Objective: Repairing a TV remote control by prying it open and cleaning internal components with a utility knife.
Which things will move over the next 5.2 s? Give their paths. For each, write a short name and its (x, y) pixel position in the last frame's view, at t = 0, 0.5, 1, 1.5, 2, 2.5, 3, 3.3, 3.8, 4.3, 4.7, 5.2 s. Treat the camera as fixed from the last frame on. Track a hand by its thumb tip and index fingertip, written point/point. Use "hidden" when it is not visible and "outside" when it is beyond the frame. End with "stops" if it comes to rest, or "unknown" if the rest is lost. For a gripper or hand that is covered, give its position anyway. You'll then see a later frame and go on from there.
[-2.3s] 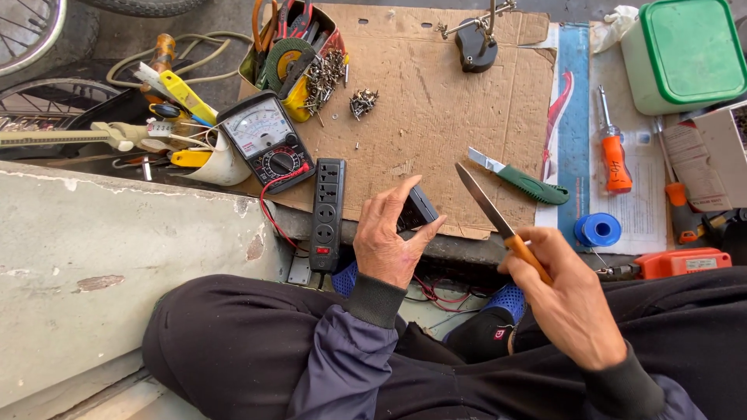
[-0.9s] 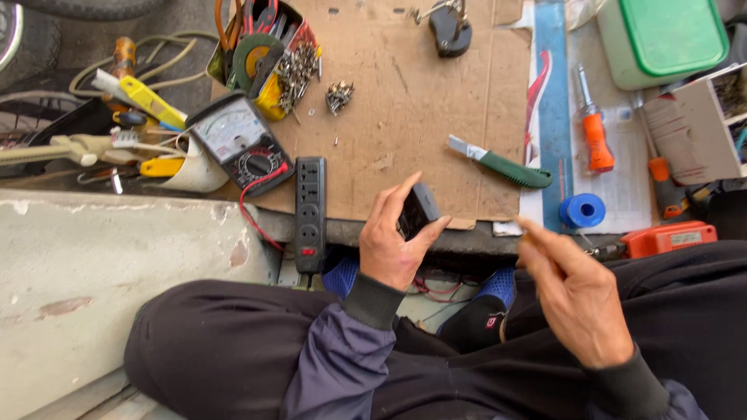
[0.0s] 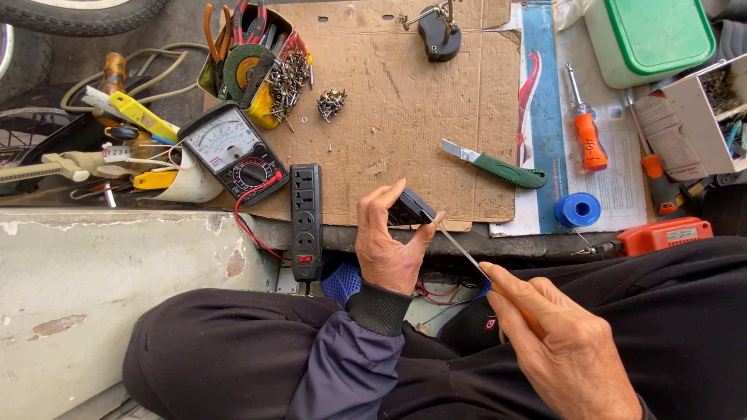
black TV remote control: (406, 210) (414, 210) (417, 209) (417, 208) (413, 200) (415, 205) (416, 205) (385, 231) (367, 238) (364, 246) (362, 253) (362, 254)
orange-handled knife: (484, 273) (478, 274) (466, 277) (501, 254) (499, 233) (557, 186) (486, 235) (438, 270) (411, 292) (407, 288) stops
left hand: (443, 219)/(402, 185) (449, 217)/(412, 189) (447, 214)/(412, 189) (443, 219)/(412, 186) (435, 212)/(406, 176) (429, 224)/(432, 176) (375, 236)/(335, 188) (344, 202)/(347, 173) (340, 201)/(337, 180) (338, 199)/(342, 196) (338, 205)/(339, 202) (337, 206)/(338, 203)
right hand: (496, 309)/(487, 269) (494, 307)/(489, 268) (475, 308)/(475, 267) (513, 278)/(503, 255) (512, 251)/(507, 235) (522, 203)/(519, 198) (478, 239)/(466, 240) (431, 276)/(415, 269) (398, 290)/(397, 298) (395, 295)/(402, 297) (393, 301)/(401, 302) (394, 301)/(399, 304)

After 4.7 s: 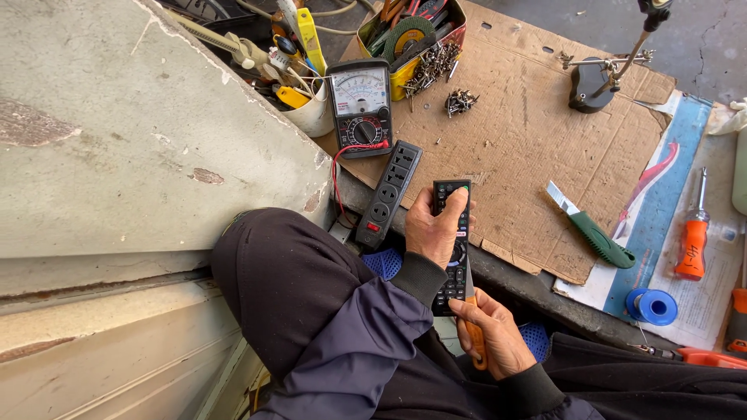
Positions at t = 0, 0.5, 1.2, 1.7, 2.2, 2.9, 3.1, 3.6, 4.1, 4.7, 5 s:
black TV remote control: (453, 249) (452, 249) (454, 250) (456, 250) (456, 251) (490, 233) (493, 228) (511, 181) (502, 186) stops
orange-handled knife: (470, 301) (470, 302) (471, 302) (472, 302) (471, 303) (524, 284) (547, 285) (564, 294) (542, 275) (532, 266) (532, 261)
left hand: (461, 196)/(457, 194) (459, 196)/(455, 194) (461, 195)/(456, 196) (462, 196)/(458, 197) (464, 197)/(458, 199) (509, 242)/(492, 229) (510, 232)/(481, 215) (520, 187)/(509, 183) (511, 193)/(497, 191) stops
right hand: (456, 304)/(462, 309) (456, 305)/(458, 310) (458, 305)/(458, 308) (458, 305)/(460, 309) (458, 305)/(459, 310) (493, 290)/(509, 282) (534, 284)/(530, 275) (556, 312)/(568, 272) (546, 301)/(545, 266) (540, 301)/(542, 260) (538, 300)/(541, 256)

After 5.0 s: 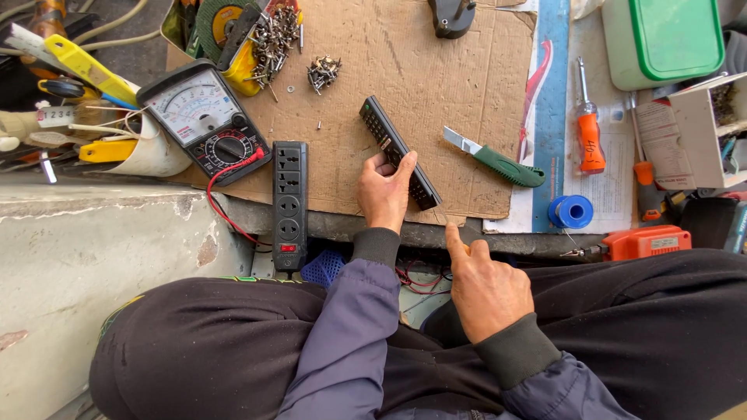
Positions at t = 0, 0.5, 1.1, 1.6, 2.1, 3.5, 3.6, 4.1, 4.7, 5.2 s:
black TV remote control: (399, 153) (399, 154) (397, 152) (399, 152) (409, 149) (405, 207) (412, 210) (418, 212) stops
orange-handled knife: (449, 230) (446, 230) (475, 211) (460, 218) (446, 226) (499, 214) (505, 214) (497, 227) (484, 241) (498, 228)
left hand: (413, 158)/(391, 159) (415, 157)/(389, 158) (417, 155)/(386, 157) (418, 155)/(387, 157) (405, 163)/(390, 160) (346, 193)/(333, 184) (343, 192)/(333, 184) (341, 193)/(341, 188) (338, 194)/(339, 178) (355, 195)/(338, 174)
right hand: (468, 267)/(457, 221) (460, 259)/(450, 223) (482, 219)/(467, 208) (473, 237)/(459, 212) (464, 237)/(457, 210) (488, 220)/(486, 212) (494, 213)/(486, 216) (499, 215)/(493, 232) (493, 219)/(468, 235) (496, 227)/(491, 228)

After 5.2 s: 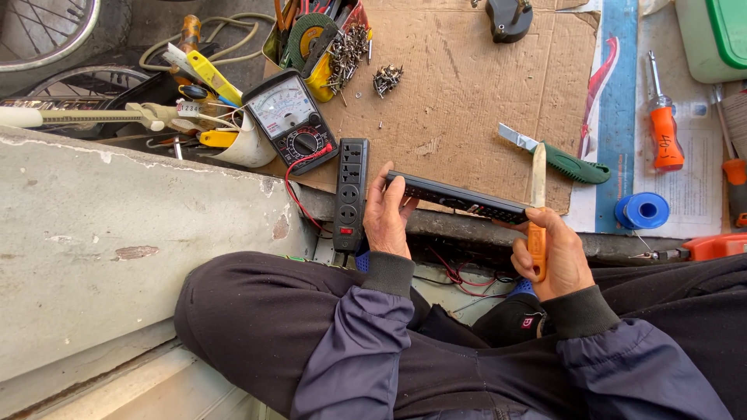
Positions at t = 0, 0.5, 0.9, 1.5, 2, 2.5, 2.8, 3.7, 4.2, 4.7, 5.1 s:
black TV remote control: (456, 198) (460, 200) (463, 200) (448, 190) (436, 183) (436, 182) (439, 179) (443, 175) (442, 176) (433, 175) (430, 176)
orange-handled knife: (537, 213) (542, 209) (545, 210) (539, 205) (495, 239) (496, 244) (501, 241) (504, 230) (504, 234) (492, 220) (485, 214)
left hand: (401, 178)/(389, 164) (407, 188)/(391, 168) (406, 190)/(394, 167) (413, 191)/(387, 163) (438, 203)/(401, 158) (424, 183)/(408, 157) (424, 176)/(417, 160) (435, 175)/(422, 158) (432, 174)/(421, 156) (410, 170)/(402, 155) (401, 171)/(396, 153)
right hand: (534, 212)/(530, 214) (531, 219)/(528, 204) (534, 218)/(530, 202) (537, 210)/(525, 206) (502, 264)/(491, 230) (504, 269)/(493, 234) (507, 266)/(496, 230) (517, 252)/(503, 229) (514, 255)/(502, 226) (503, 241)/(496, 210) (500, 232)/(494, 207)

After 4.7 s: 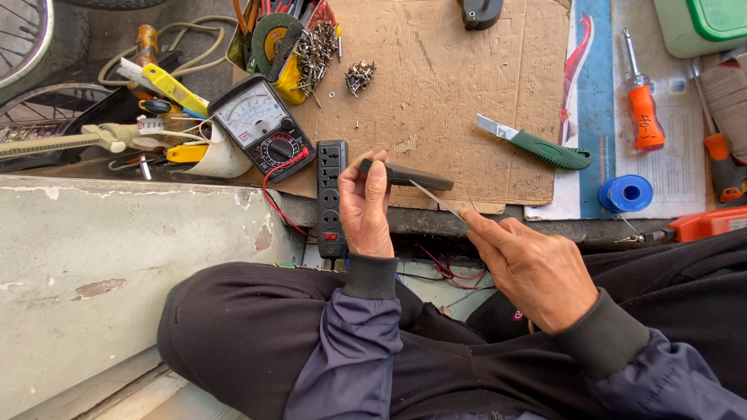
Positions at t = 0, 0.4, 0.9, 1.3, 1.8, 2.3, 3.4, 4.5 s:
black TV remote control: (405, 176) (402, 177) (405, 176) (418, 175) (428, 181) (421, 184) (419, 176) (443, 185)
orange-handled knife: (467, 219) (460, 213) (469, 214) (502, 230) (518, 244) (510, 239) (494, 236) (469, 199)
left hand: (381, 174)/(371, 158) (372, 176)/(365, 156) (379, 167)/(370, 149) (445, 194)/(412, 156) (453, 200)/(417, 158) (447, 206)/(422, 166) (440, 199)/(415, 152) (463, 197)/(454, 149)
right hand: (479, 240)/(470, 208) (476, 231)/(469, 205) (481, 227)/(466, 213) (509, 248)/(501, 224) (523, 267)/(511, 238) (523, 266)/(511, 232) (506, 238)/(484, 223) (468, 211)/(457, 163)

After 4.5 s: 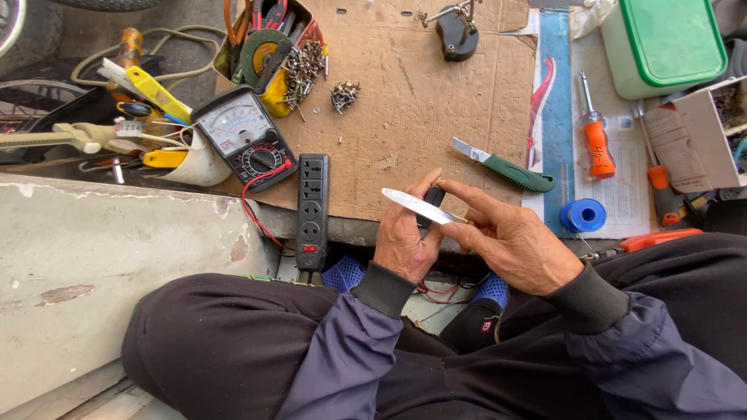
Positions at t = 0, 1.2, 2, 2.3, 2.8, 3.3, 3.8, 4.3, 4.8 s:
black TV remote control: (428, 205) (453, 219) (454, 219) (450, 220) (417, 217) (387, 220) (388, 218) (377, 213) (371, 201)
orange-handled knife: (453, 220) (481, 220) (509, 216) (497, 220) (480, 254) (503, 285) (466, 293) stops
left hand: (447, 218)/(440, 171) (471, 229)/(478, 190) (470, 234)/(481, 187) (453, 234)/(451, 180) (416, 204)/(427, 208) (370, 200)/(391, 210) (371, 201)/(390, 210) (361, 200)/(384, 202) (366, 198)/(393, 195)
right hand: (452, 232)/(442, 184) (472, 229)/(471, 204) (484, 213)/(478, 201) (472, 213)/(469, 203) (460, 245)/(453, 246) (499, 318)/(486, 269) (479, 330)/(463, 287) (479, 326)/(463, 289) (483, 319)/(466, 288)

